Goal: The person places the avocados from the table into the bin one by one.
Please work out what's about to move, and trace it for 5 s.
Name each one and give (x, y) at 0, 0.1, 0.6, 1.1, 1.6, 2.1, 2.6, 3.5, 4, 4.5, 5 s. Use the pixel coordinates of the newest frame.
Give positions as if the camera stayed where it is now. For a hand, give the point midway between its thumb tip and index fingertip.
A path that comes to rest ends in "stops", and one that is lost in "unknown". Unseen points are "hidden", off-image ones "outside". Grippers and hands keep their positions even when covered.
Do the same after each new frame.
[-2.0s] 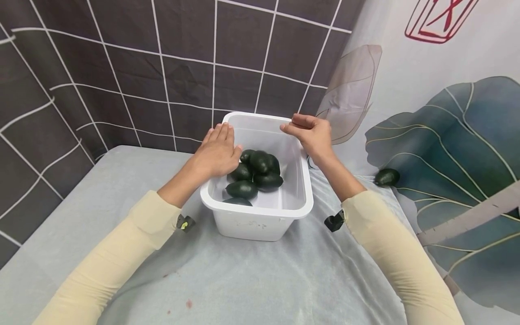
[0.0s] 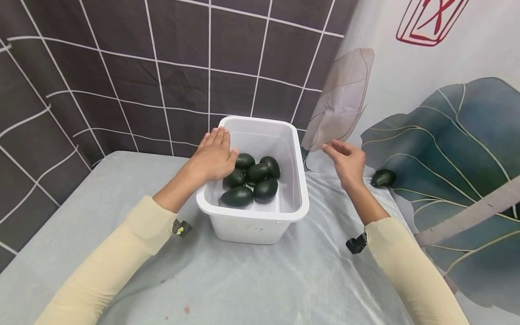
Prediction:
right hand: (332, 142) (336, 144) (349, 149) (358, 154) (366, 159) (378, 165) (387, 169) (396, 176) stops

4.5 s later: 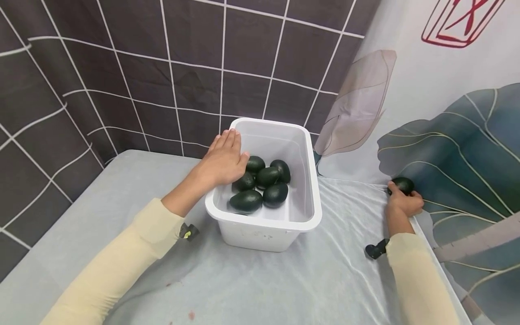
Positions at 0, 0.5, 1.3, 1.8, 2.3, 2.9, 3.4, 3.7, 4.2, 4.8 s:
dark green avocado: (401, 187) (402, 187) (392, 180) (387, 178) (380, 176) (375, 176) (371, 173) (370, 168) (363, 158) (350, 152)
right hand: (407, 186) (410, 186) (400, 181) (396, 177) (390, 175) (385, 174) (381, 171) (381, 166) (375, 157) (358, 150)

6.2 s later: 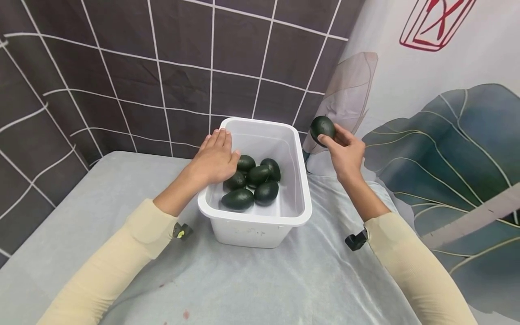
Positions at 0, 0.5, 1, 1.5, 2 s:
dark green avocado: (323, 130) (317, 126) (307, 121) (296, 122) (288, 125)
right hand: (332, 129) (326, 124) (316, 120) (304, 121) (296, 123)

